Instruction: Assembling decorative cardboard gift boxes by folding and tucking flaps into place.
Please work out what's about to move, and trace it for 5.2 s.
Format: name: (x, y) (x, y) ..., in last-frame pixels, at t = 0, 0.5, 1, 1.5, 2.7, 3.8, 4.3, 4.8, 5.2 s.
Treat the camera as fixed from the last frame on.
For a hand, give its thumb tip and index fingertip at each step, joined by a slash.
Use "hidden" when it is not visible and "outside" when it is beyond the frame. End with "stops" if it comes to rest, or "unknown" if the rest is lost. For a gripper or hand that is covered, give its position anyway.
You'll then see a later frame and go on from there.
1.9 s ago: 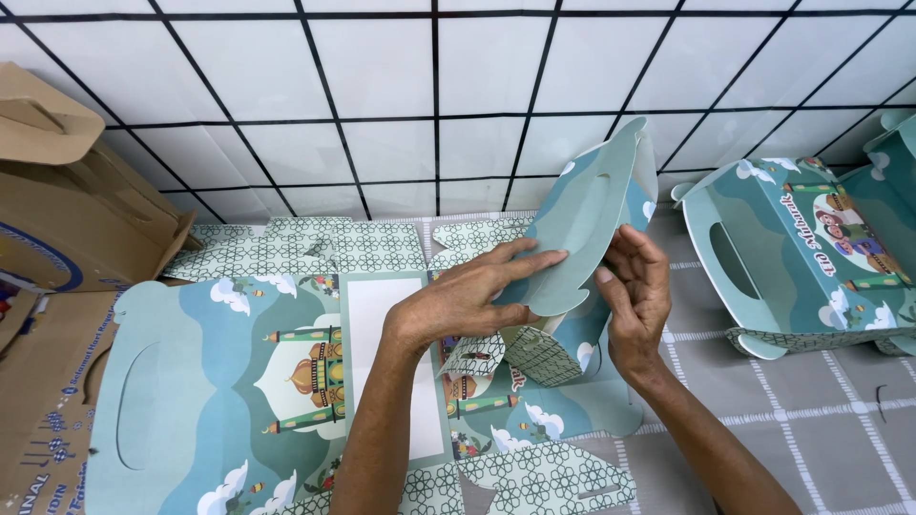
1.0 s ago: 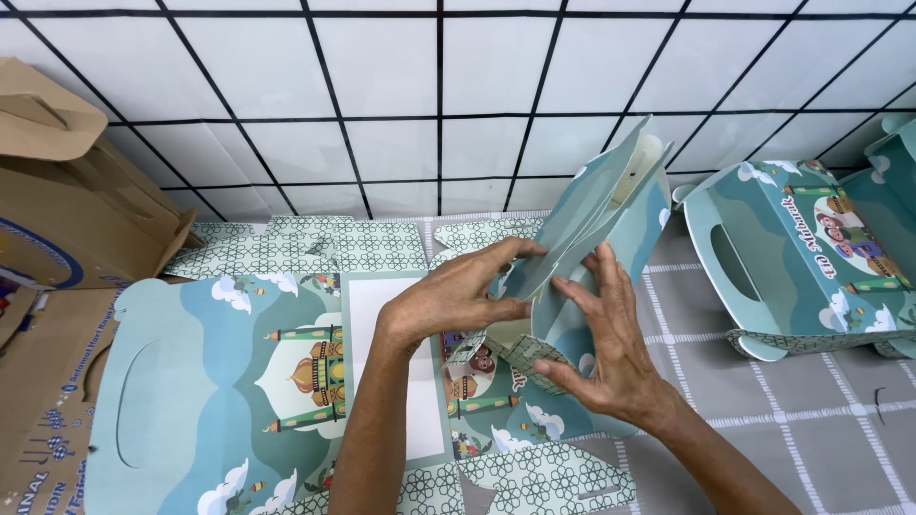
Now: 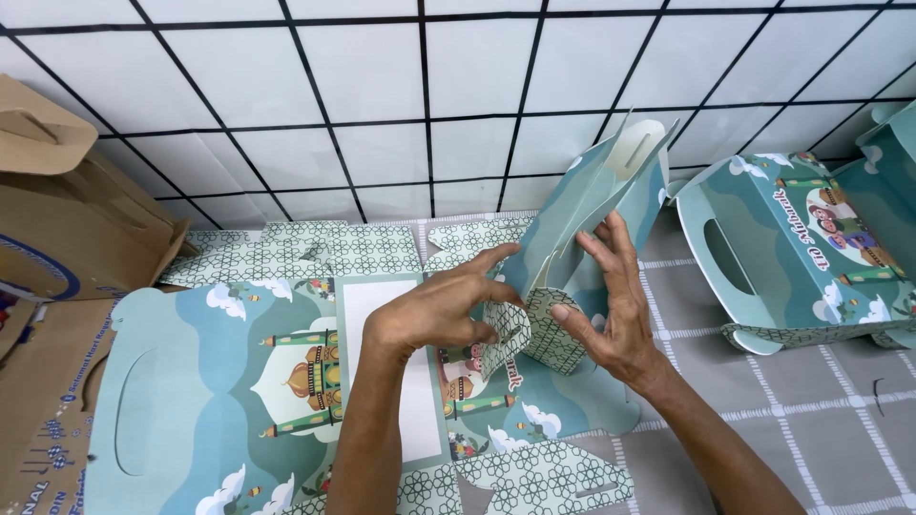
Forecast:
teal Eid Mubarak gift box: (584, 250) (581, 247) (578, 234) (580, 229) (593, 229) (587, 229) stops
left hand: (487, 343)/(525, 308) (494, 290)/(495, 267) (491, 246)/(481, 232) (482, 238)/(478, 221) (483, 324)/(511, 328) (404, 297)/(465, 267) (464, 291)/(469, 290) (479, 295)/(482, 298) (484, 298)/(484, 297)
right hand: (554, 309)/(583, 235) (569, 297)/(590, 227) (594, 277)/(600, 221) (588, 274)/(591, 222) (554, 285)/(554, 241) (550, 290)/(548, 269) (547, 289)/(545, 277) stops

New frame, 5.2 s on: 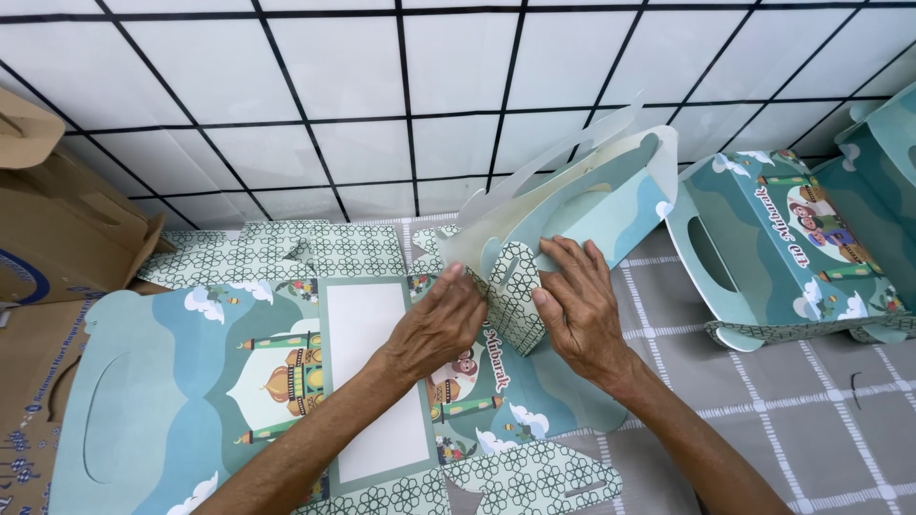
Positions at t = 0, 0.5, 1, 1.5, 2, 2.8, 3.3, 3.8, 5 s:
teal Eid Mubarak gift box: (572, 225) (576, 223) (584, 221) (581, 219) (581, 220) (584, 218) (583, 217) (586, 217) (591, 224)
left hand: (471, 299)/(472, 298) (471, 305)/(471, 304) (478, 300)/(486, 299) (473, 293)/(484, 292) (482, 292)/(494, 294) (497, 292)/(494, 292) (497, 288)/(499, 291) (484, 290)/(510, 298) (515, 281)/(479, 223)
right hand: (536, 292)/(533, 284) (525, 301)/(533, 287) (529, 297)/(545, 303) (523, 302)/(530, 290) (520, 299)/(534, 297) (521, 300)/(535, 303) (527, 307)/(539, 305) (522, 300)/(540, 307) (526, 294)/(538, 286)

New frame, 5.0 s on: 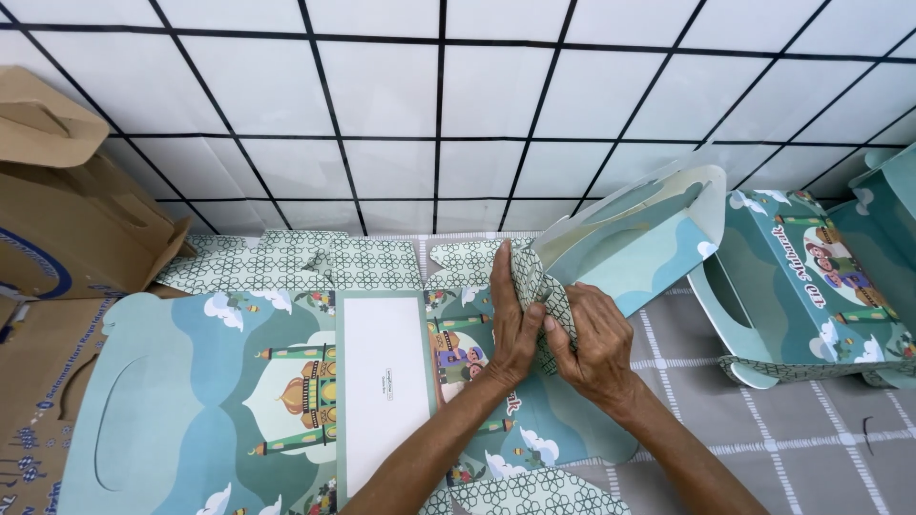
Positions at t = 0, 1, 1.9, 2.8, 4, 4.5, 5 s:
teal Eid Mubarak gift box: (615, 250) (620, 252) (576, 244) (577, 274) (592, 295) (589, 313) (556, 318)
left hand: (538, 302)/(503, 242) (516, 292)/(496, 253) (475, 280)/(448, 237) (456, 272)/(414, 239) (562, 246)/(578, 205) (554, 240)/(551, 238) (528, 236)/(525, 216)
right hand: (547, 315)/(558, 308) (548, 309)/(558, 309) (558, 216)/(543, 214) (581, 222)/(577, 217) (612, 275)/(580, 236) (706, 241)/(690, 207) (580, 289)/(565, 234)

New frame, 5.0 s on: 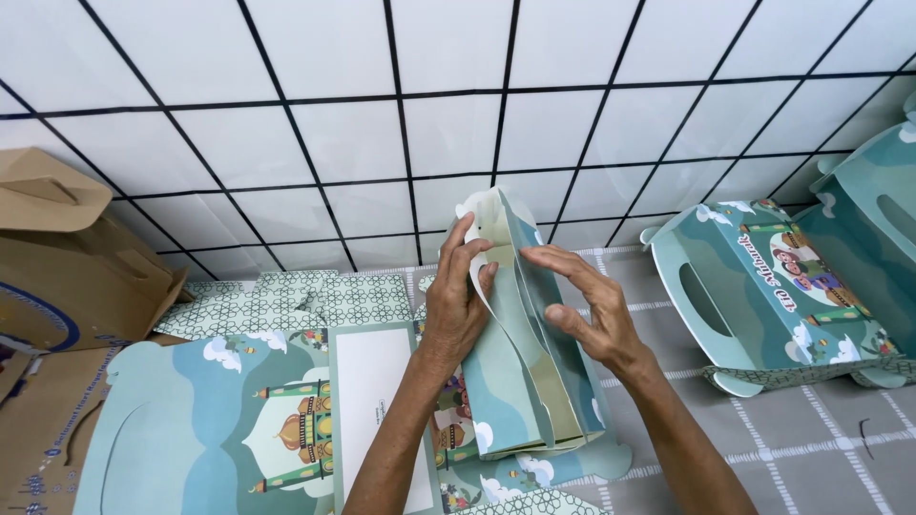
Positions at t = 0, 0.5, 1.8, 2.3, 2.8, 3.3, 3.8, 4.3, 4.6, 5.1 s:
left hand: (495, 263)/(492, 245) (489, 265)/(486, 236) (485, 287)/(466, 235) (491, 290)/(466, 235) (499, 289)/(470, 235) (500, 289)/(472, 236) (497, 285)/(469, 232) (486, 281)/(466, 243) (484, 282)/(464, 252) (488, 282)/(457, 246)
right hand: (541, 307)/(526, 259) (526, 310)/(503, 277) (504, 297)/(481, 269) (532, 280)/(530, 235) (506, 316)/(509, 242) (521, 317)/(501, 249) (505, 308)/(502, 250) (511, 295)/(503, 250) (509, 296)/(495, 253) (503, 294)/(494, 249)

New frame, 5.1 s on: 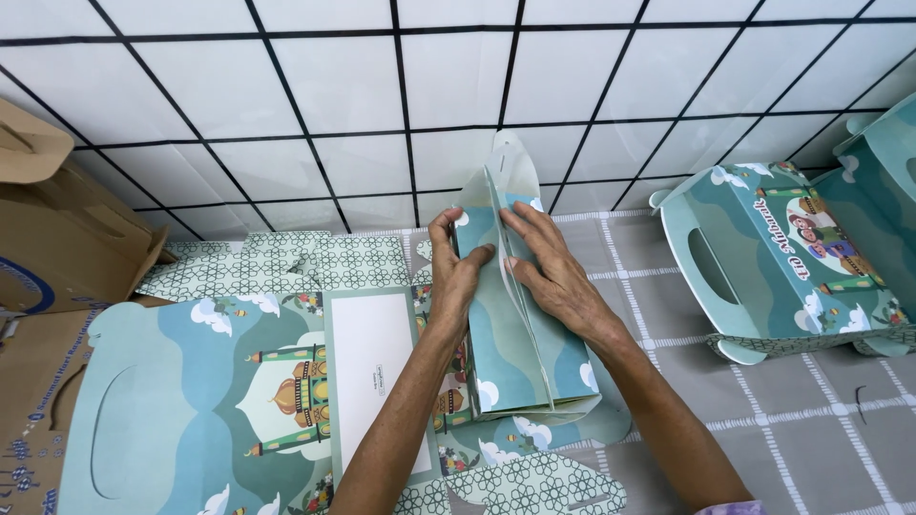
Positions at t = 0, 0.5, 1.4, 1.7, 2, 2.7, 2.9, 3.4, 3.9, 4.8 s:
teal Eid Mubarak gift box: (524, 303) (518, 308) (547, 326) (557, 339) (564, 303) (557, 257) (560, 241) (554, 232) (556, 231) (563, 236)
left hand: (493, 249)/(459, 209) (446, 217)/(465, 216) (435, 232)/(466, 224) (438, 231)/(468, 246) (447, 235)/(479, 247) (398, 231)/(429, 221) (396, 236)/(413, 238) (446, 241)/(429, 220) (432, 222)/(430, 221) (443, 240)/(453, 270)
right hand: (509, 261)/(500, 213) (521, 237)/(528, 195) (669, 272)/(642, 224) outside/(759, 472) (630, 391)/(698, 326) (634, 301)/(655, 269) (624, 263)/(649, 245) (588, 275)/(650, 242) (464, 275)/(477, 230) (480, 268)/(500, 268)

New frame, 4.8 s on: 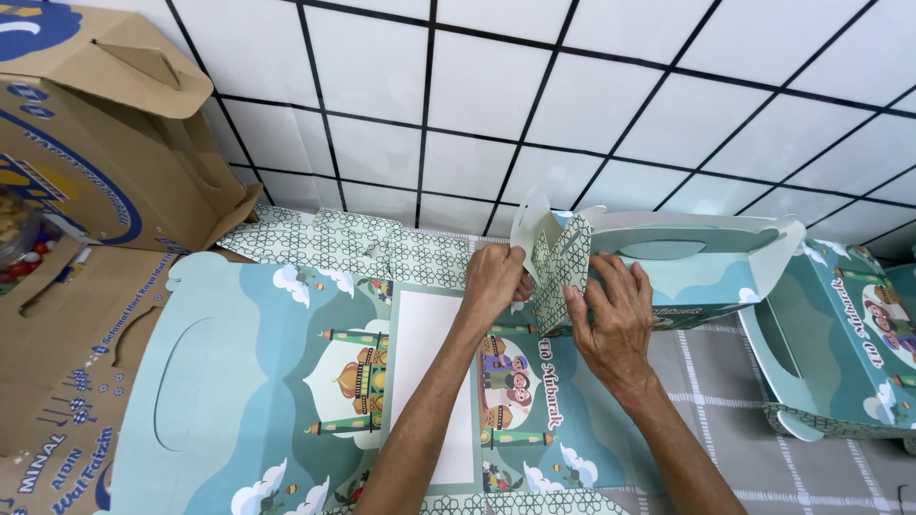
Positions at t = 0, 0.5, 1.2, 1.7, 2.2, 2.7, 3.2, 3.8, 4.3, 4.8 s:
teal Eid Mubarak gift box: (655, 272) (653, 271) (664, 272) (670, 272) (672, 276) (674, 276) (678, 278) (681, 280) (681, 277) (666, 275)
left hand: (526, 253)/(527, 284) (513, 255)/(528, 277) (534, 258)/(536, 276) (536, 262)/(534, 283) (537, 265)/(544, 286) (550, 268)/(548, 289) (551, 270)/(548, 286) (559, 276)/(556, 277) (559, 260)/(558, 236) (569, 254)/(565, 217)
right hand: (566, 288)/(581, 292) (564, 288)/(581, 297) (569, 285)/(574, 291) (573, 287)/(580, 298) (576, 291)/(589, 308) (575, 290)/(583, 291) (574, 298)/(582, 285) (582, 292)/(585, 285) (582, 291)/(582, 281) (580, 316)/(585, 308)

